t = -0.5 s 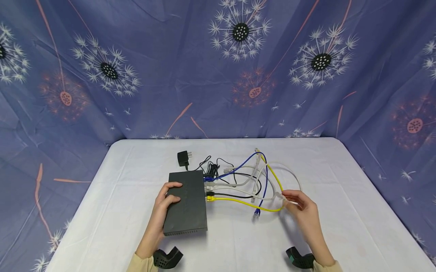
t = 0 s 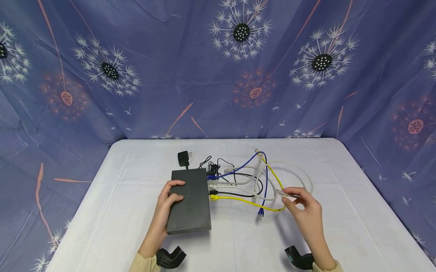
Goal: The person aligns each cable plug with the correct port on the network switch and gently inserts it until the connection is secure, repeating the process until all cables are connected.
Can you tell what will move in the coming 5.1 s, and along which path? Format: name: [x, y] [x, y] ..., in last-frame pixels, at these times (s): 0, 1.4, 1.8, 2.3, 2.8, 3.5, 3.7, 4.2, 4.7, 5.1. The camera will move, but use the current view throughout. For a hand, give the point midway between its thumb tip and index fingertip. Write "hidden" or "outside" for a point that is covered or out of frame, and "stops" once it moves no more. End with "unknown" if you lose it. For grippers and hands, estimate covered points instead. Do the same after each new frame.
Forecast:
dark gray network switch: [189, 200] [203, 196] [205, 196] [206, 196] [206, 196] [207, 196] [209, 197] stops
white ethernet cable: [311, 185] [278, 187] [279, 192] [279, 194] [280, 194] [280, 195] stops
left hand: [186, 190] [200, 186] [202, 186] [203, 186] [204, 187] [204, 187] [205, 187] [206, 188] stops
right hand: [288, 195] [252, 200] [243, 203] [240, 203] [239, 203] [239, 203] [237, 203] stops

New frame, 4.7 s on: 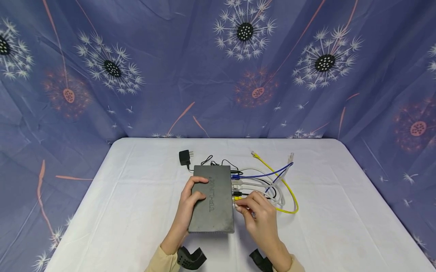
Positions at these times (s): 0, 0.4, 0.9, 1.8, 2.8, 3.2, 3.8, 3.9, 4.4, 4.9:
dark gray network switch: [213, 199] [212, 199] [212, 201] [213, 209] [212, 221] [212, 225] stops
left hand: [210, 189] [210, 189] [210, 192] [211, 200] [209, 212] [210, 216] [212, 218] [212, 218] [211, 217] [211, 213]
right hand: [240, 205] [239, 206] [245, 203] [248, 202] [245, 215] [245, 218] [245, 222] stops

